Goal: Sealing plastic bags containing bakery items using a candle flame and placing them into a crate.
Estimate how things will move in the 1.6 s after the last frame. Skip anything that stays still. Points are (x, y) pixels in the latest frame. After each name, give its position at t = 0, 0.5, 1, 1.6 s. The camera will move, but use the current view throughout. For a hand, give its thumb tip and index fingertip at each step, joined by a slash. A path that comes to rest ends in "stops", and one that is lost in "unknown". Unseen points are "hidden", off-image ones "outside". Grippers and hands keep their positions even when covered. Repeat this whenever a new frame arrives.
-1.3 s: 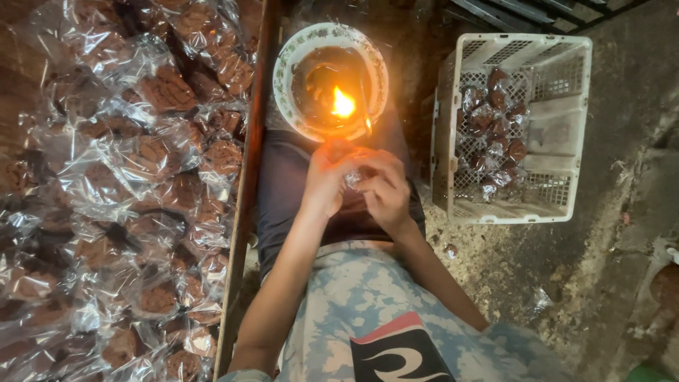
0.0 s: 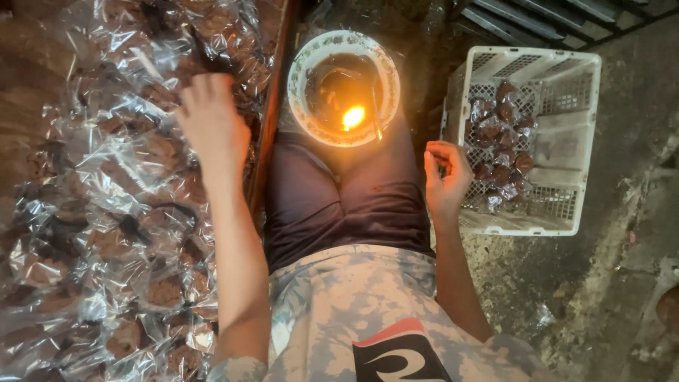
brown pastry in clear plastic bag: hidden (207, 93) (222, 113) (330, 151)
left hand: (232, 121)/(226, 88) (212, 90)/(205, 85) (193, 92)/(190, 99) (310, 148)/(294, 134)
right hand: (428, 151)/(429, 148) (424, 158)/(421, 155) (379, 163)/(379, 156) (349, 163)/(359, 147)

